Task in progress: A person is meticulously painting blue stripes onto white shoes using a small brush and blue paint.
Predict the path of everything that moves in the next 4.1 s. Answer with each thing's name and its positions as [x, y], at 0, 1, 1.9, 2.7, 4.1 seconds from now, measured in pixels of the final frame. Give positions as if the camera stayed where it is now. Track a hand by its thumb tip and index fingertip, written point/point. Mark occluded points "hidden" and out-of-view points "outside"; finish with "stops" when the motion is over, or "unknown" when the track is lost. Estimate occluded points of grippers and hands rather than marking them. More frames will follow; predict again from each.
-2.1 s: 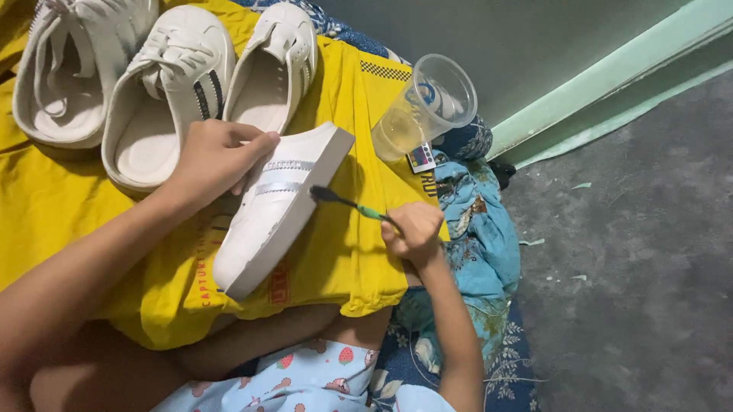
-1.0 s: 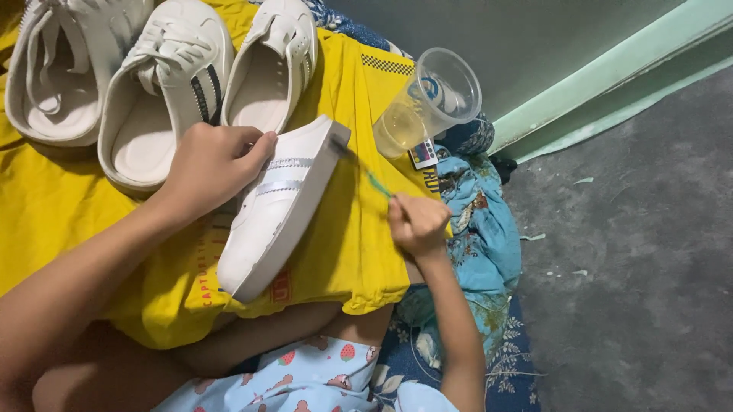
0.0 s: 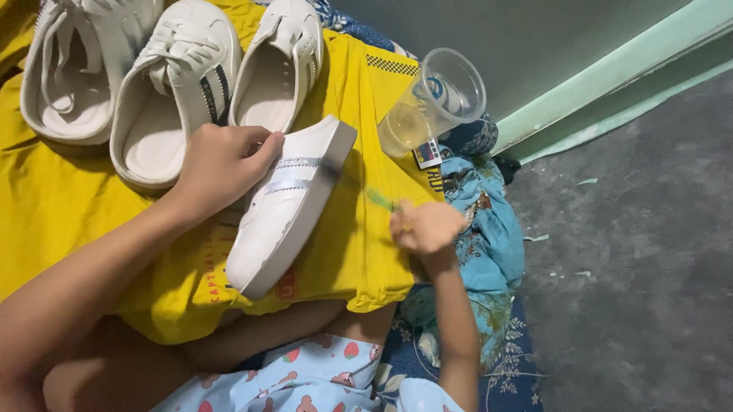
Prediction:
green and black toothbrush: [379, 199] [496, 113] [458, 100] [503, 91] [476, 72]
left hand: [277, 132]/[277, 145] [271, 142]/[271, 148] [272, 139]/[270, 146] [271, 140]/[265, 155] [270, 141]/[266, 154]
right hand: [403, 214]/[404, 208] [523, 122]/[520, 117] [475, 72]/[484, 87] [543, 43]/[550, 88] [499, 35]/[500, 57]

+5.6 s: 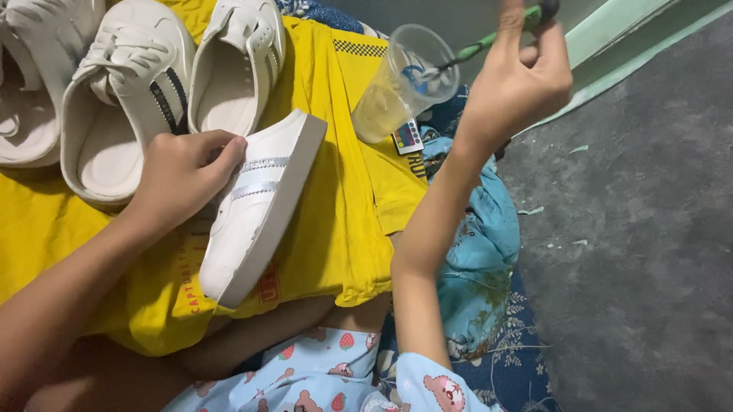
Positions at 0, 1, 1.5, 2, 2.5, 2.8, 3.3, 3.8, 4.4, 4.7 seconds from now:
green and black toothbrush: [475, 48] [486, 57] [408, 180] [350, 209] [359, 198] [351, 199] [331, 262] [315, 288] [341, 218] [351, 199]
left hand: [239, 143]/[243, 146] [238, 146]/[243, 149] [240, 137]/[242, 148] [237, 139]/[240, 150] [234, 136]/[240, 146] [233, 137]/[238, 145] [232, 136]/[238, 147] [234, 136]/[230, 157] [228, 136]/[236, 143] [226, 139]/[242, 139]
right hand: [516, 2]/[508, 32] [551, 15]/[548, 15] [497, 211]/[484, 192] [390, 235]/[376, 234] [386, 207]/[373, 212] [377, 219]/[368, 220] [358, 274]/[360, 265] [354, 303]/[351, 293] [367, 247]/[366, 243] [375, 221]/[366, 226]

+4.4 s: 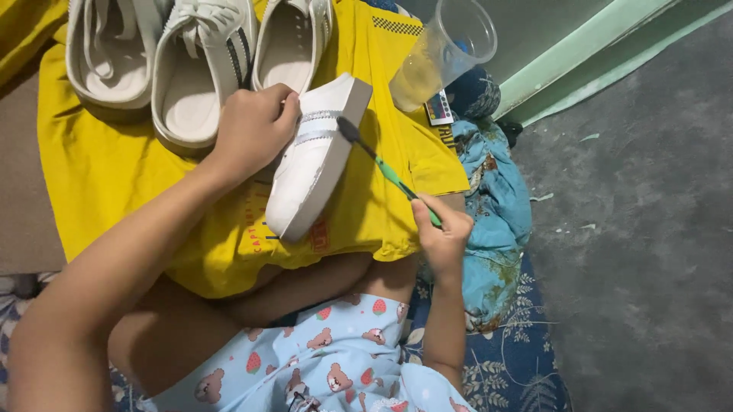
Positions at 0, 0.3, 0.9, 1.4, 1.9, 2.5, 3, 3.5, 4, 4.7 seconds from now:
white laceless shoe with silver stripes: [314, 156] [318, 154] [319, 158] [331, 161] [344, 165] [346, 168] [347, 160] [350, 160] [354, 159] [359, 158]
green and black toothbrush: [391, 174] [398, 158] [389, 155] [383, 155] [403, 171] [409, 174] [409, 173] [411, 166] [411, 164] [410, 158]
left hand: [292, 95]/[294, 104] [291, 97]/[303, 99] [287, 104]/[305, 95] [290, 90]/[290, 41] [333, 147]/[330, 98] [316, 122]/[336, 109] [312, 138]/[339, 96] [341, 170]/[344, 127] [341, 168]/[346, 102] [341, 126]/[371, 129]
right hand: [415, 200]/[413, 197] [420, 178]/[411, 184] [423, 168]/[416, 170] [417, 168]/[410, 165] [426, 181]/[416, 187] [439, 183]/[426, 188] [435, 185]/[422, 189] [439, 180]/[423, 185] stops

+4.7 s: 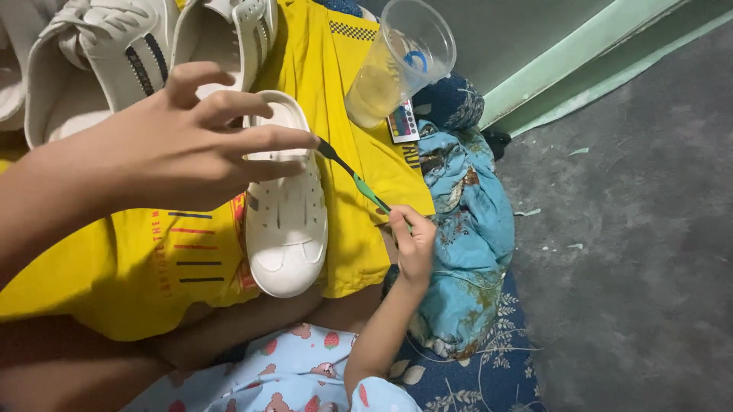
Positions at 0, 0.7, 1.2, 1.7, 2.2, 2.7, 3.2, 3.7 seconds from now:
white laceless shoe with silver stripes: [285, 199] [285, 199] [285, 199] [286, 195] [287, 195] [284, 194] [284, 194] [261, 251]
green and black toothbrush: [363, 187] [359, 191] [354, 197] [360, 190] [369, 187] [367, 180] [374, 177] [373, 175]
left hand: [252, 163]/[292, 166] [266, 179]/[274, 161] [296, 180]/[279, 166] [300, 156]/[273, 123] [301, 150]/[253, 120] [301, 158]/[294, 155] [282, 166]/[291, 158] [260, 134]/[248, 177]
right hand: [394, 210]/[383, 217] [389, 214]/[384, 226] [380, 221]/[373, 223] [390, 214]/[380, 216] [397, 210]/[386, 213] [396, 205]/[393, 230] [403, 202]/[388, 207] [400, 201]/[387, 205]

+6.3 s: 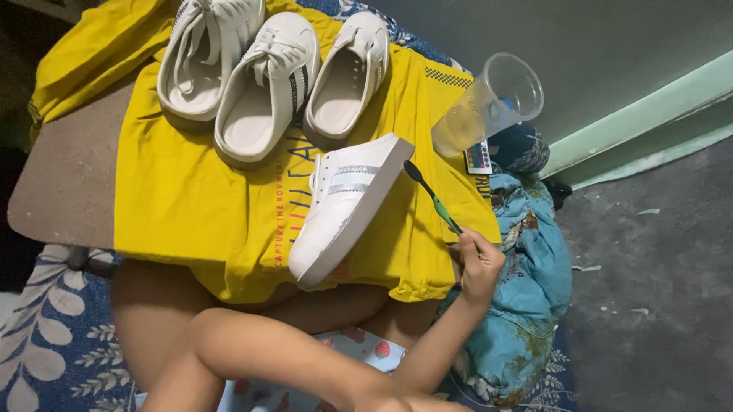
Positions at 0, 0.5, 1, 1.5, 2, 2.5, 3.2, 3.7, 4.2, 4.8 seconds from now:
green and black toothbrush: [442, 209] [443, 211] [428, 200] [453, 236] [449, 233] [435, 214] [438, 213] [435, 215] [443, 216] [411, 235]
right hand: [467, 230]/[454, 227] [470, 231]/[458, 229] [462, 241]/[458, 261] [459, 240]/[450, 247] [458, 239]/[448, 240] [462, 233]/[449, 239] [461, 235]/[453, 244] [460, 238]/[453, 244] [471, 238]/[464, 250] [440, 244]/[437, 240]

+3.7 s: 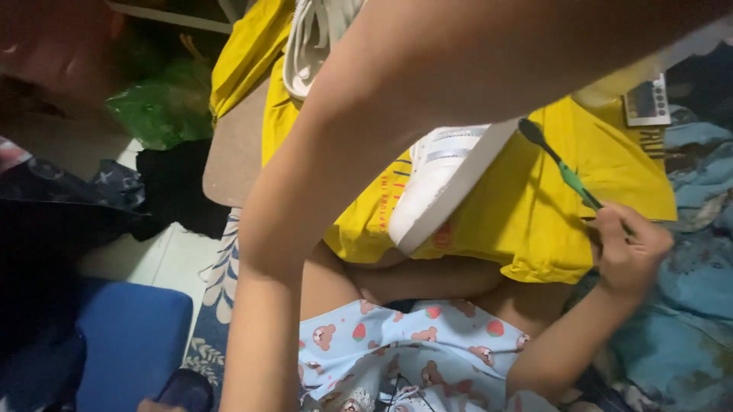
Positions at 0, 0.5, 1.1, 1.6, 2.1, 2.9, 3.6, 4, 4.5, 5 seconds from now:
green and black toothbrush: [570, 177] [581, 177] [531, 200] [521, 147] [538, 125] [560, 157] [539, 191] [543, 172] [552, 161] [538, 176]
right hand: [607, 205]/[596, 214] [622, 205]/[611, 221] [571, 212]/[567, 206] [550, 171]/[558, 154] [561, 154]/[577, 137] [593, 149]/[589, 175] [559, 203]/[575, 200] [558, 190]/[584, 190] [566, 181]/[589, 189] [550, 183]/[569, 193]

